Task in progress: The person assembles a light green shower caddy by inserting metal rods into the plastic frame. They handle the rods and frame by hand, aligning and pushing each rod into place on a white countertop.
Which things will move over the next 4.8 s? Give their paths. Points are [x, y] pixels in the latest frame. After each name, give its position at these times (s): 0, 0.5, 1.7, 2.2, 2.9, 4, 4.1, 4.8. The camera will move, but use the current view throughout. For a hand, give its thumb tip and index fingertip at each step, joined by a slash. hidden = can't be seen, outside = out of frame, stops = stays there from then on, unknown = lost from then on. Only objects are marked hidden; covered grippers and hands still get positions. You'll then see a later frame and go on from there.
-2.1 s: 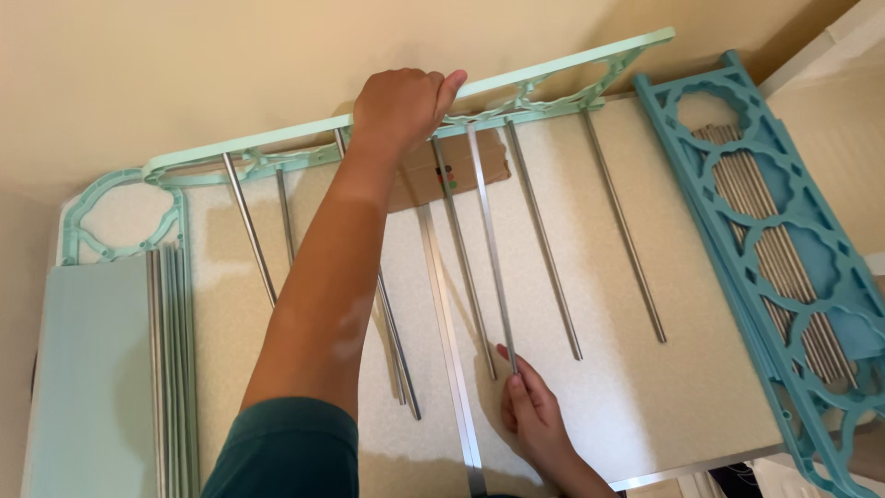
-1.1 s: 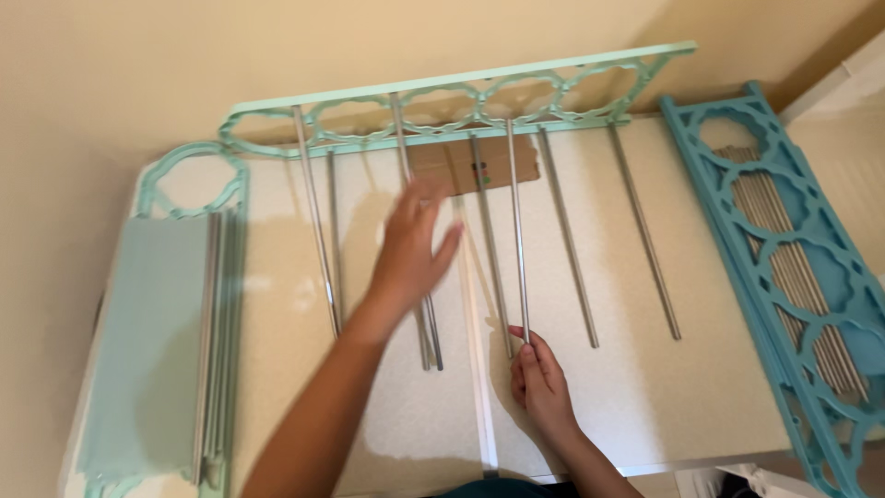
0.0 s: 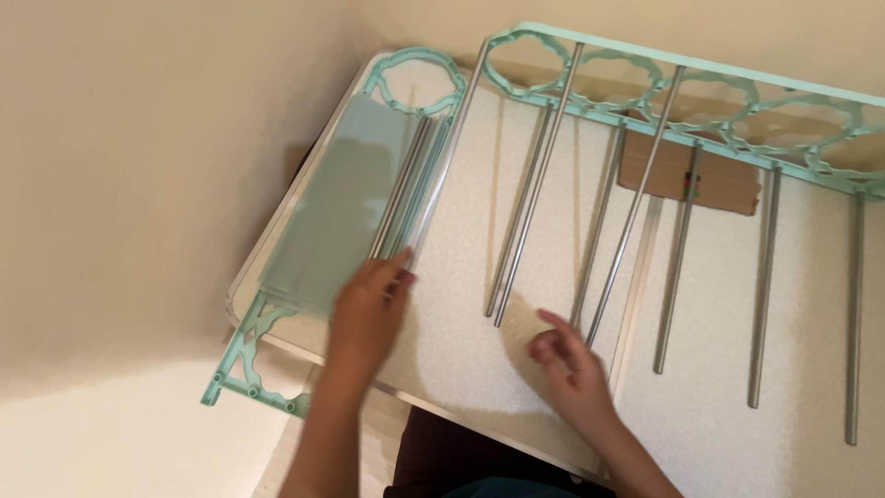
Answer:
silver metal rod: [445, 160] [383, 217] [389, 208] [391, 208] [381, 219] stops
silver metal rod: [635, 208] [635, 208] [635, 208] [635, 208] [635, 208] [668, 246] [670, 246] [656, 241]
silver metal rod: [538, 185] [538, 185] [538, 185] [538, 185] [538, 185] [555, 220] [559, 224] [566, 221]
left hand: [412, 280]/[413, 255] [346, 259]/[349, 244] [363, 244]/[357, 226] [372, 247]/[365, 228] [516, 297]/[504, 261] [553, 349]/[533, 305] [549, 341]/[528, 295] [612, 181]/[618, 141]
right hand: [539, 348]/[539, 315] [644, 315]/[652, 294] [635, 310]/[638, 292] [632, 310]/[634, 292] [638, 299]/[640, 278] [653, 289]/[659, 262] [660, 290]/[662, 264] [648, 284]/[642, 266]

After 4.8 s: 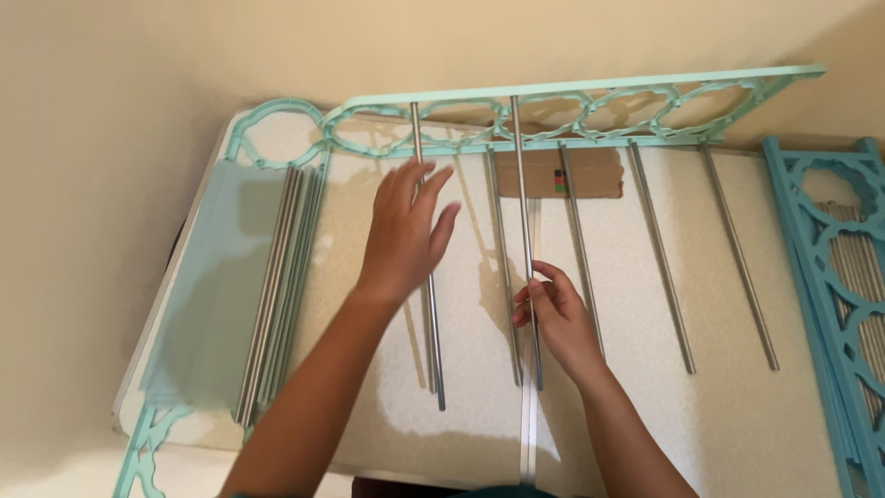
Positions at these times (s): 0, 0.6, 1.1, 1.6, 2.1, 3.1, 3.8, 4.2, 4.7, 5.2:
silver metal rod: [527, 242] [521, 242] [519, 249] [517, 251] [518, 258] [539, 254] [538, 256] [520, 259] [524, 314] [531, 306]
left hand: [456, 205]/[447, 169] [472, 113]/[477, 93] [471, 116]/[467, 113] [474, 115]/[468, 115] [467, 119]/[465, 116] [465, 117]/[465, 113] [470, 117]/[466, 115] [473, 117]/[467, 115] [472, 104]/[467, 101] [481, 109]/[469, 107]
right hand: [534, 283]/[527, 266] [516, 155]/[520, 134] [504, 139]/[513, 118] [504, 139]/[511, 116] [503, 138]/[510, 116] [512, 137]/[513, 114] [509, 139]/[511, 116] [506, 141]/[511, 116] [495, 194]/[494, 179] [523, 186]/[525, 167]

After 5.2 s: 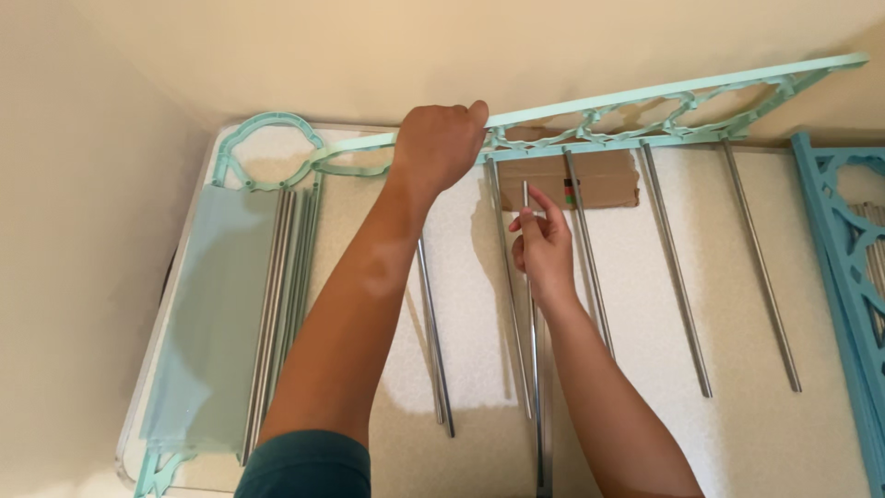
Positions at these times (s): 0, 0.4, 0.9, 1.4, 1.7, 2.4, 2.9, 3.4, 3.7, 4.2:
light green plastic side frame with rods: [567, 126] [555, 126] [544, 120] stops
silver metal rod: [535, 339] [523, 345] [526, 325] [506, 337] [481, 364] [197, 341] [219, 332] [233, 330] [232, 331] [243, 339]
left hand: [478, 132]/[464, 129] [482, 137]/[479, 88] [524, 219]/[522, 183] [503, 361]/[503, 324] [463, 415]/[470, 364] [186, 390]/[187, 363] [211, 349]/[212, 331] [239, 336]/[222, 320] [242, 340]/[220, 319] [357, 343]/[354, 317]
right hand: [524, 211]/[525, 189] [537, 233]/[536, 207] [566, 221]/[575, 197] [556, 225]/[568, 200] [527, 247]/[513, 224] [439, 313]/[437, 291] [427, 324]/[427, 300] [425, 325]/[423, 301] [426, 325]/[424, 302] [504, 305]/[508, 279]

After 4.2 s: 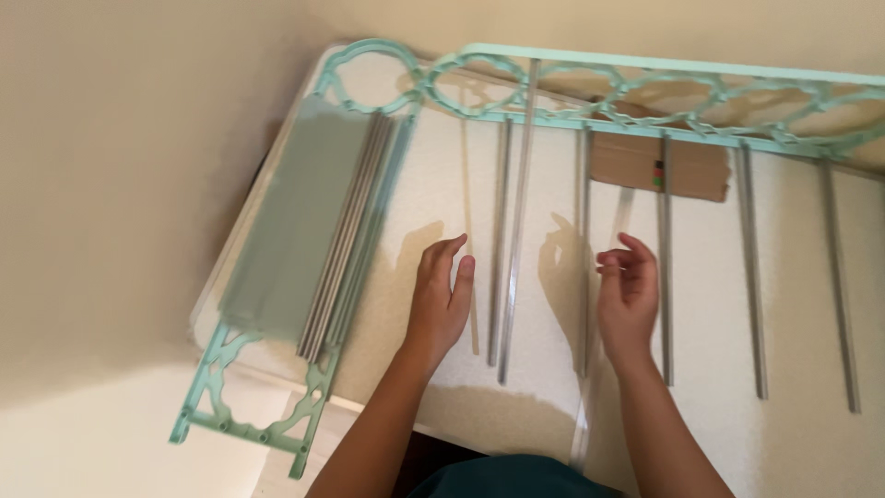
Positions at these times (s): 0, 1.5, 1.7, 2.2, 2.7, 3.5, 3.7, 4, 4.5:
light green plastic side frame with rods: [675, 100] [720, 106] [724, 111] [738, 107] [770, 107] stops
silver metal rod: [519, 221] [532, 210] [538, 206] [548, 204] [562, 208] [576, 230] stops
left hand: [467, 261]/[463, 239] [541, 232]/[530, 203] [548, 224]/[537, 198] [547, 219]/[544, 195] [530, 192]/[536, 172] [579, 73]/[605, 45] [578, 71]/[598, 52] [576, 69]/[596, 55] [574, 70]/[585, 61]
right hand: [608, 262]/[619, 238] [869, 348]/[874, 335] [857, 347]/[864, 333] [821, 336]/[875, 326] [646, 233]/[655, 209] [594, 95]/[624, 73] [596, 97]/[616, 72] [598, 101]/[611, 70] [598, 106]/[610, 73]

